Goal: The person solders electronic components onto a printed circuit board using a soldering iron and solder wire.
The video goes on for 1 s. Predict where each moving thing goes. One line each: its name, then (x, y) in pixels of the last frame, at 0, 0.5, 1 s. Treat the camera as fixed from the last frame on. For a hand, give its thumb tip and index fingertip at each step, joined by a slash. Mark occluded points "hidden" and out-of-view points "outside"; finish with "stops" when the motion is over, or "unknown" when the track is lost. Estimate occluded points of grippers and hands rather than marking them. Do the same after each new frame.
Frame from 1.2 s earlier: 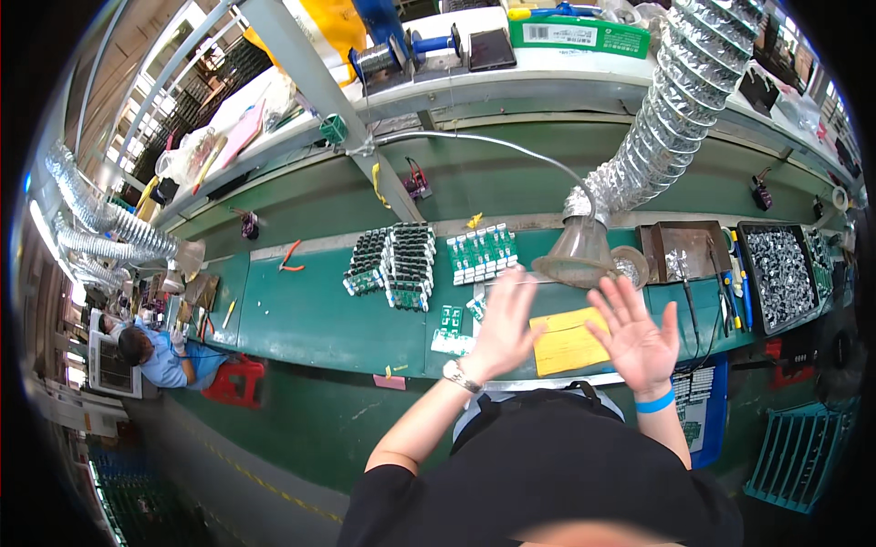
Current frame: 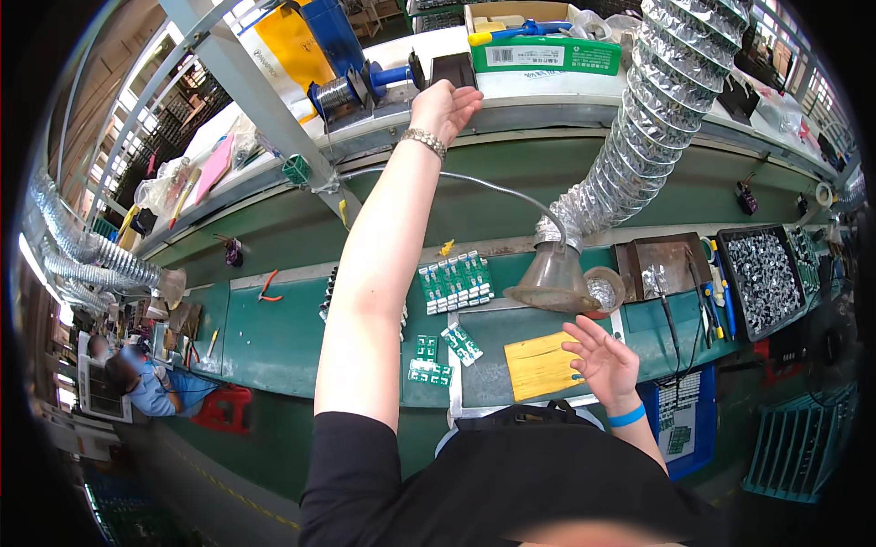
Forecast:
left hand: (452, 86)/(471, 94) (464, 80)/(463, 86) (470, 102)/(457, 93)

